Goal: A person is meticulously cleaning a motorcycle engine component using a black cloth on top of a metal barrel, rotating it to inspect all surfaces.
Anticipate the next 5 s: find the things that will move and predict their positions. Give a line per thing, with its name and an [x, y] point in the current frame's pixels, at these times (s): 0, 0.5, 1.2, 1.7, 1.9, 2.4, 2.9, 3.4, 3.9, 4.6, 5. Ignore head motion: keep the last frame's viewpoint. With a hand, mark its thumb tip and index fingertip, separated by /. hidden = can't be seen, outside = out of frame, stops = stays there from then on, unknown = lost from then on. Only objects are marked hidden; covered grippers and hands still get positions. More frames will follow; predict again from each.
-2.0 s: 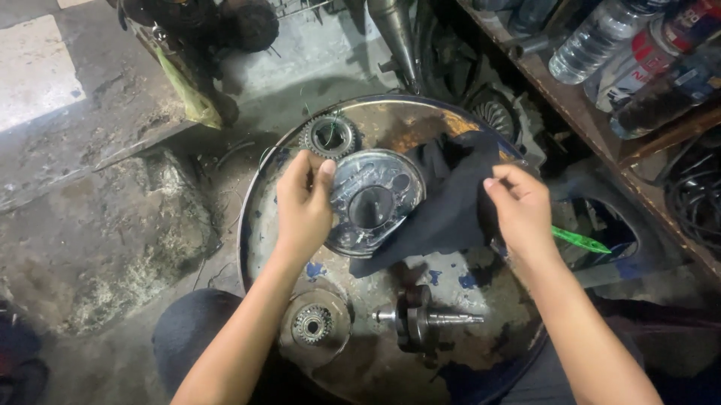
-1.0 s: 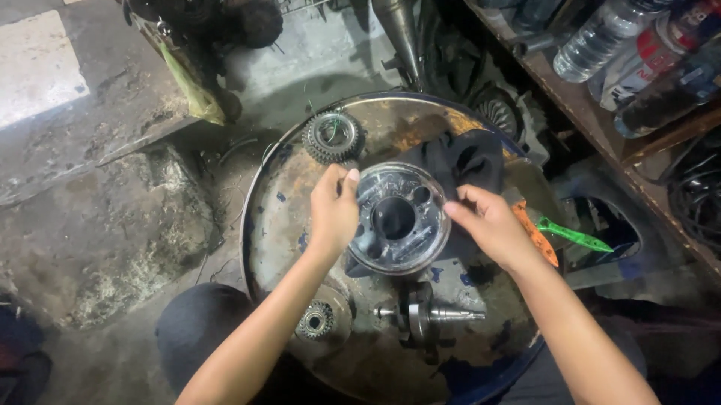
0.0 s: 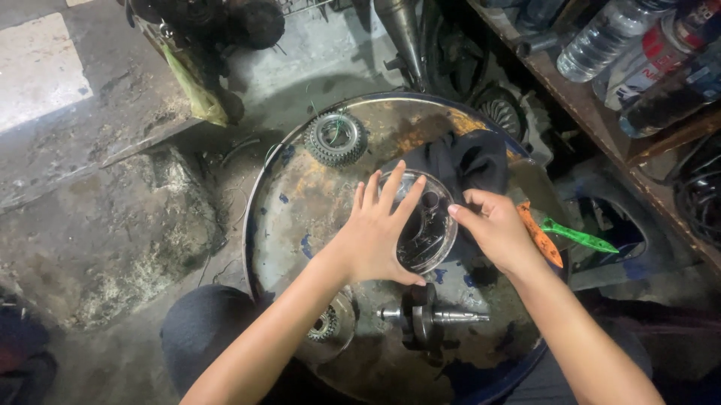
round metal clutch plate: [410, 222] [407, 201] [393, 209] [415, 200] [420, 205] [402, 203] [398, 204] [406, 207] [406, 209] stops
black cloth: [464, 178] [454, 197] [470, 190] [455, 178] stops
left hand: [422, 288]/[422, 179] [409, 261]/[395, 155] [371, 204]/[415, 189] [435, 256]/[401, 160] [438, 251]/[414, 153] [412, 225]/[406, 162] [409, 224]/[396, 160] [417, 236]/[407, 168] [415, 239]/[407, 171] [422, 246]/[412, 164] [417, 254]/[404, 171]
right hand: [454, 207]/[460, 215] [482, 190]/[482, 194] [519, 164]/[516, 179] [437, 189]/[444, 163] [430, 180]/[434, 172] [415, 195]/[412, 189] [412, 198]/[409, 172] [422, 189]/[416, 189] [427, 190]/[418, 189] [421, 213]/[413, 215] [424, 209]/[418, 210]

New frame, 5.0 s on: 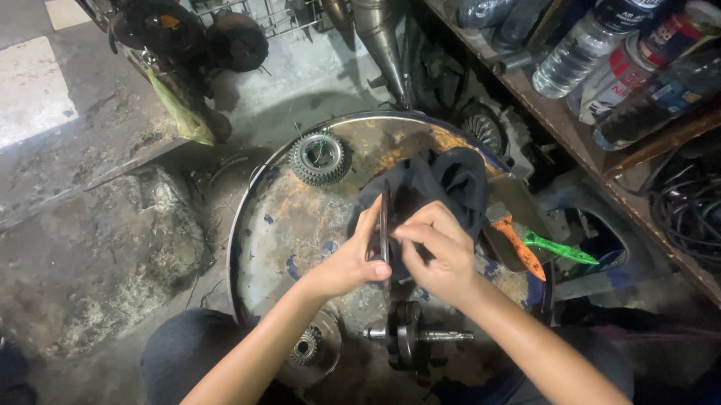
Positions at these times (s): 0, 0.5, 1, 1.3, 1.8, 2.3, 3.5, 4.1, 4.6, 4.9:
left hand: [395, 277]/[384, 191] [393, 266]/[381, 192] [403, 274]/[384, 191] [396, 269]/[381, 190] [393, 267]/[376, 189] [391, 271]/[374, 183] [402, 272]/[374, 181] [394, 262]/[367, 176] [395, 273]/[369, 180] [395, 273]/[372, 180]
right hand: [401, 232]/[394, 234] [401, 231]/[394, 231] [406, 225]/[397, 224] [398, 236]/[389, 233] [402, 245]/[385, 228] [399, 259]/[385, 221] [405, 246]/[391, 211] [396, 256]/[382, 220] [401, 262]/[383, 219] [402, 257]/[386, 216]

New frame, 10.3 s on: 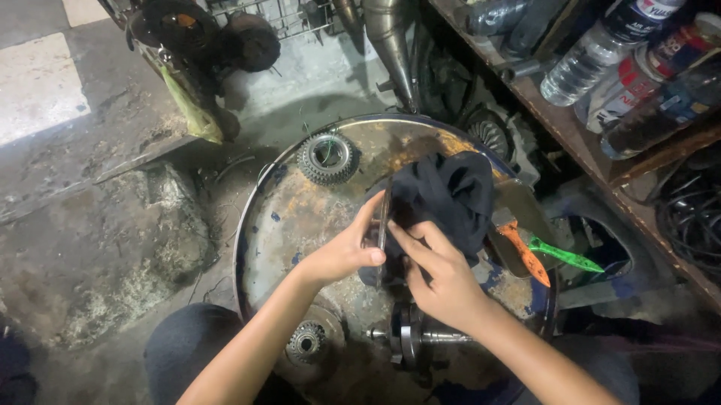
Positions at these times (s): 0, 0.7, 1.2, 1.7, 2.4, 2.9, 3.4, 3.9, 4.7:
round metal clutch plate: [382, 227] [371, 227] [387, 236] [389, 237] [378, 227] [367, 217] [369, 220] [385, 231] [388, 230]
left hand: [394, 260]/[389, 186] [369, 243]/[380, 182] [398, 272]/[392, 189] [403, 283]/[396, 189] [394, 266]/[374, 178] [368, 234]/[368, 177] [369, 234]/[376, 179] [401, 270]/[384, 183] [413, 287]/[387, 183]
right hand: [410, 259]/[389, 228] [407, 266]/[375, 240] [419, 252]/[397, 222] [417, 253]/[398, 217] [400, 262]/[385, 231] [395, 275]/[375, 241] [396, 276]/[375, 243] [417, 263]/[393, 229] [424, 258]/[402, 217]

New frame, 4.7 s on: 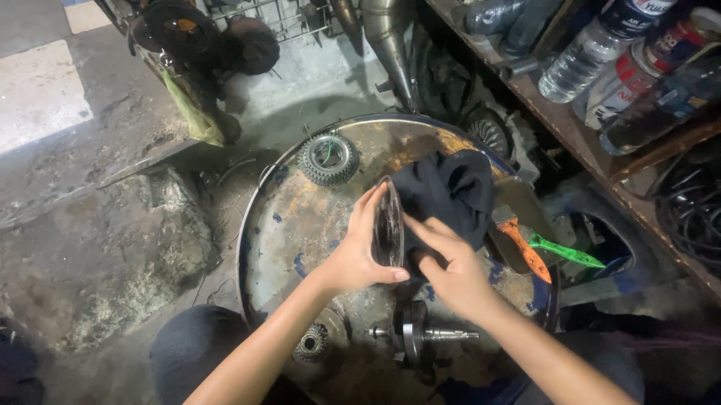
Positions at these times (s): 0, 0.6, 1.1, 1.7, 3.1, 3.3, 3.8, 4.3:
round metal clutch plate: [388, 228] [377, 220] [369, 213] [374, 213] [376, 218] [373, 215] [372, 215] [392, 234]
left hand: [413, 284]/[386, 182] [400, 259]/[369, 174] [393, 240]/[357, 170] [400, 245]/[359, 173] [399, 249]/[367, 175] [380, 230]/[363, 176] [378, 226]/[363, 175] [413, 273]/[386, 188]
right hand: [424, 256]/[402, 216] [405, 264]/[387, 234] [404, 270]/[388, 242] [411, 267]/[396, 236] [410, 266]/[388, 235] [406, 268]/[384, 234] [403, 268]/[384, 234] [426, 252]/[404, 215]

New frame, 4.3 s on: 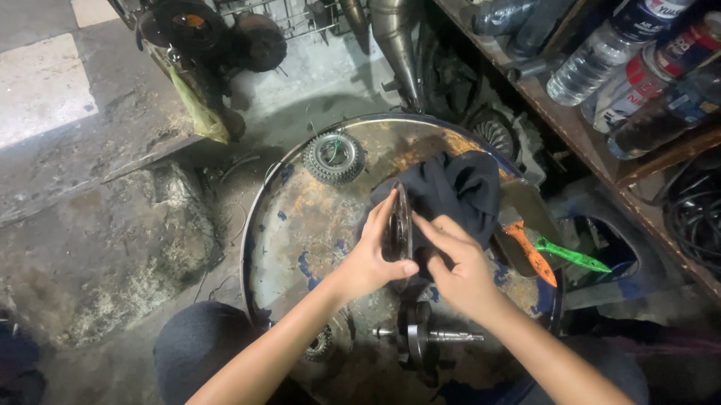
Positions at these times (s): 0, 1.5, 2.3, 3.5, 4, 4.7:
round metal clutch plate: [400, 234] [379, 213] [378, 212] [407, 235] [394, 220] [394, 219]
left hand: [421, 274]/[394, 188] [394, 238]/[367, 170] [393, 235]/[362, 168] [433, 302]/[399, 194] [423, 279]/[382, 181] [422, 281]/[383, 180]
right hand: [433, 253]/[413, 215] [413, 271]/[395, 239] [411, 274]/[389, 239] [454, 217]/[445, 195] [422, 244]/[410, 235] [458, 232]/[440, 204]

